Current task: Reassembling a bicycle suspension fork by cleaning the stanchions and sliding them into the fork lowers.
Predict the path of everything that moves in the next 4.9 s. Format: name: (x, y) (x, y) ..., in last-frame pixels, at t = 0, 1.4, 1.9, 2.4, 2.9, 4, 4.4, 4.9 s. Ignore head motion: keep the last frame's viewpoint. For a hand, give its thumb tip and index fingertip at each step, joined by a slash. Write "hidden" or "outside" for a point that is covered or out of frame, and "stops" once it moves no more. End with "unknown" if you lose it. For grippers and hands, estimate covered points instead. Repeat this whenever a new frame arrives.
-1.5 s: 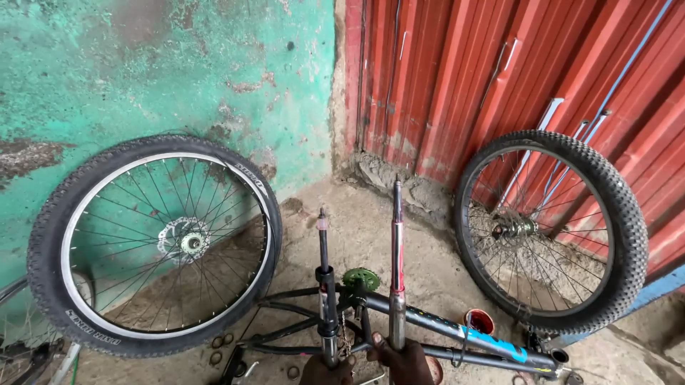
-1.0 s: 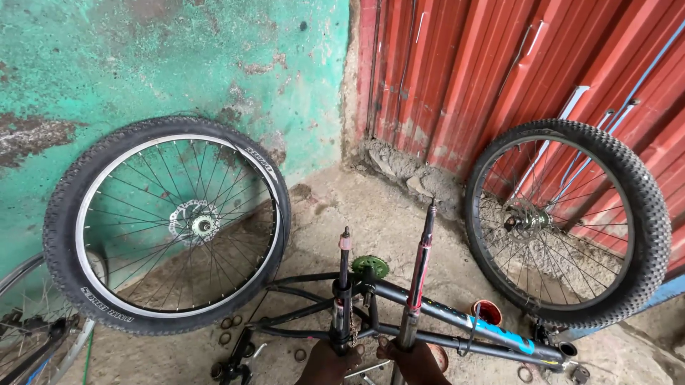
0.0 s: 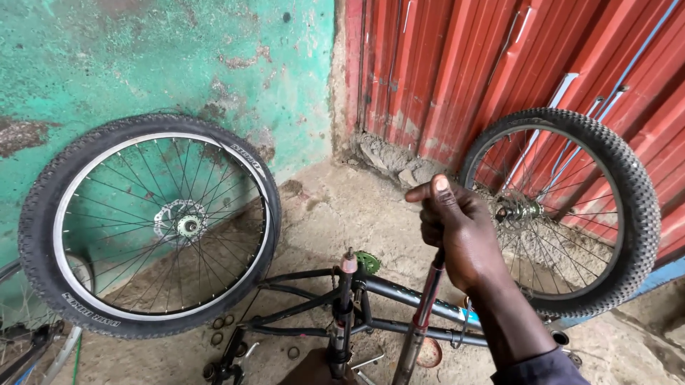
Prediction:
right hand: (443, 179)/(410, 198) (431, 195)/(413, 230) (435, 194)/(414, 228) (420, 206)/(401, 238) (436, 191)/(417, 225) (465, 186)/(428, 225) stops

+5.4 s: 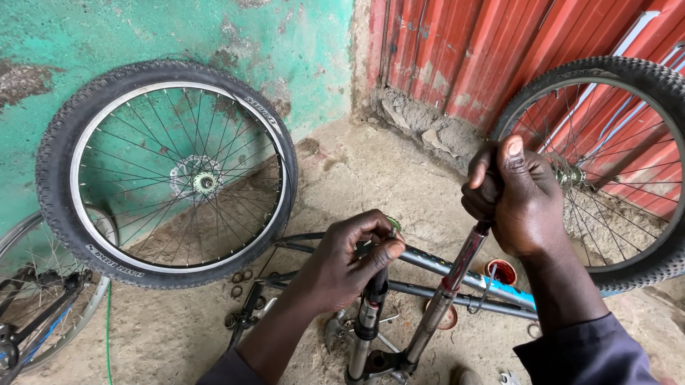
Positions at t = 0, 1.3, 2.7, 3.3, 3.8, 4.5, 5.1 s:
left hand: (403, 253)/(396, 252) (423, 292)/(425, 253) (391, 226)/(396, 247) (389, 255)/(391, 256) (387, 260)/(387, 260) (409, 277)/(406, 275) (417, 281)/(418, 270)
right hand: (517, 136)/(479, 183) (517, 137)/(483, 183) (490, 143)/(461, 189) (493, 137)/(467, 180) (481, 147)/(469, 183) (434, 153)/(396, 171) (398, 180)/(395, 226)

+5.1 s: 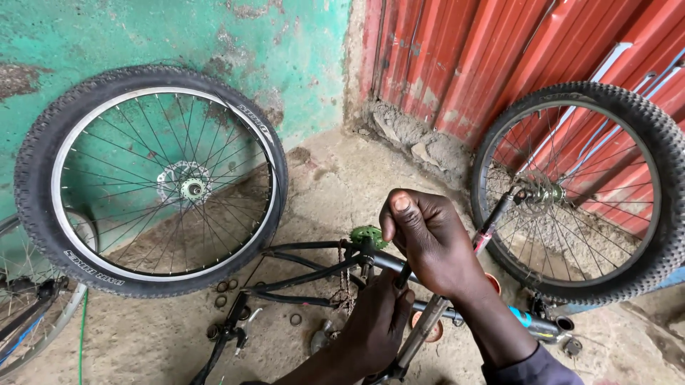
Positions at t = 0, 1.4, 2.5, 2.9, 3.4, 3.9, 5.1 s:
suspension fork upper assembly with two stanchions: (430, 315) (416, 313) (416, 295) (413, 296) (418, 309) (424, 317) (420, 309)
left hand: (409, 298)/(410, 287) (402, 316)/(401, 300) (408, 271)/(406, 291) (322, 216)/(373, 273) (340, 197)/(381, 269) (362, 202)/(394, 253) (369, 212)/(368, 270)
right hand: (394, 199)/(390, 244) (407, 197)/(399, 235) (504, 173)/(471, 183) (489, 177)/(405, 217) (496, 157)/(421, 197) (476, 159)/(436, 175) (499, 173)/(481, 228)

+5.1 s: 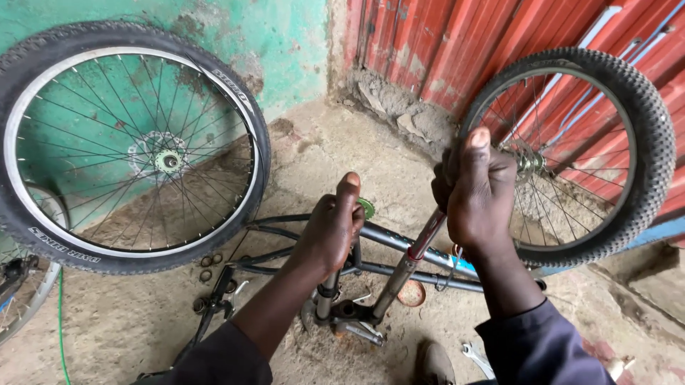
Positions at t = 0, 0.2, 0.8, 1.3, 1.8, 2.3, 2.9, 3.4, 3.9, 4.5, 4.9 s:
suspension fork upper assembly with two stanchions: (401, 274) (408, 276) (398, 279) (395, 272) (383, 272) (386, 273) (402, 265) (398, 255) (376, 245) (369, 245) (371, 254)
left hand: (352, 178)/(351, 238) (348, 173)/(349, 234) (331, 174)/(338, 237) (333, 178)/(348, 229) (316, 187)/(322, 239) (322, 180)/(325, 231) (351, 180)/(352, 230) (365, 205)/(363, 244) (332, 179)/(349, 222) (294, 164)/(311, 213) (293, 167)/(313, 208)
right hand: (484, 134)/(464, 192) (485, 131)/(466, 192) (467, 138)/(446, 195) (449, 135)/(435, 190) (422, 134)/(415, 192) (425, 130)/(420, 188) (473, 121)/(452, 179) (443, 134)/(421, 133) (434, 177)/(426, 170) (385, 256)/(387, 230) (361, 260)/(363, 252)

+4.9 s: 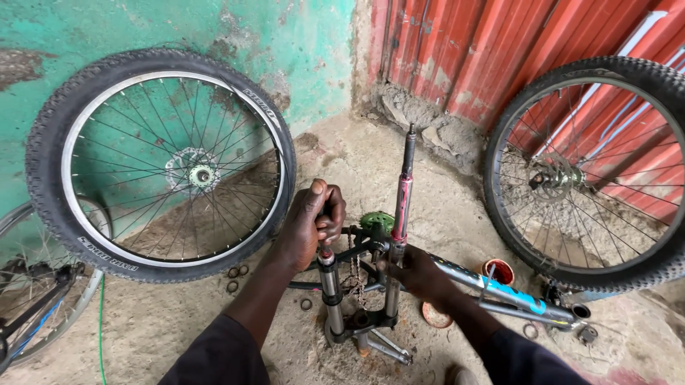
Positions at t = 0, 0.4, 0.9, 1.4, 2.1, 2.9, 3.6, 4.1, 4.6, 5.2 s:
suspension fork upper assembly with two stanchions: (394, 267) (396, 264) (407, 237) (401, 241) (423, 219) (449, 208) (450, 204) (452, 199) (449, 207) (426, 229)
left hand: (316, 181)/(335, 222) (293, 195)/(329, 199) (353, 235)/(349, 237) (351, 213)/(341, 237) (357, 268)/(354, 245) (364, 249)/(368, 241) (378, 243)/(377, 244) (373, 237)/(375, 245) (364, 249)/(363, 253) (362, 266)/(358, 265)
right hand: (383, 273)/(386, 265) (379, 259)/(382, 269) (385, 230)/(393, 253) (379, 242)/(386, 264) (400, 219)/(400, 245) (425, 201)/(430, 226) (432, 196)/(437, 228) (430, 195)/(430, 224) (425, 205)/(428, 228) (406, 226)/(403, 256)

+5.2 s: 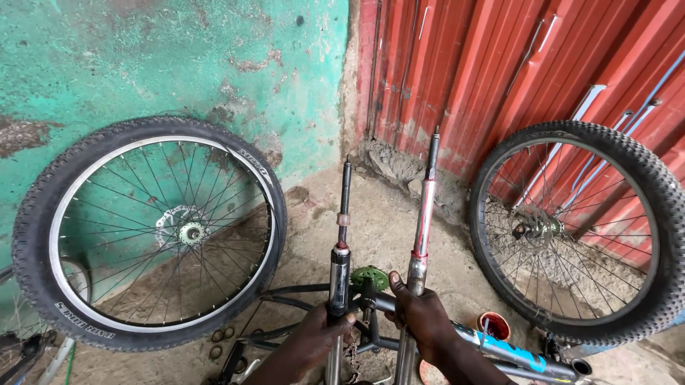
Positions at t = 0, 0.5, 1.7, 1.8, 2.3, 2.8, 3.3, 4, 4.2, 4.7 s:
suspension fork upper assembly with two stanchions: (415, 280) (412, 270) (409, 306) (410, 303) (413, 302) (412, 304) (418, 298) stops
left hand: (353, 319)/(350, 317) (350, 304)/(342, 313) (352, 329)/(347, 321) (351, 325)/(343, 317) (352, 316)/(349, 311) (355, 317)/(354, 304) (370, 314)/(369, 296) (373, 293)/(371, 275) (373, 292)/(371, 275) (372, 293)/(368, 268)
right hand: (395, 277)/(393, 308) (391, 280)/(391, 298) (395, 276)/(395, 298) (394, 278)/(395, 298) (402, 306)/(402, 306) (409, 301)/(400, 285) (412, 293)/(409, 292) (415, 295)/(411, 295) (416, 296)/(412, 295) (411, 299)/(410, 290)

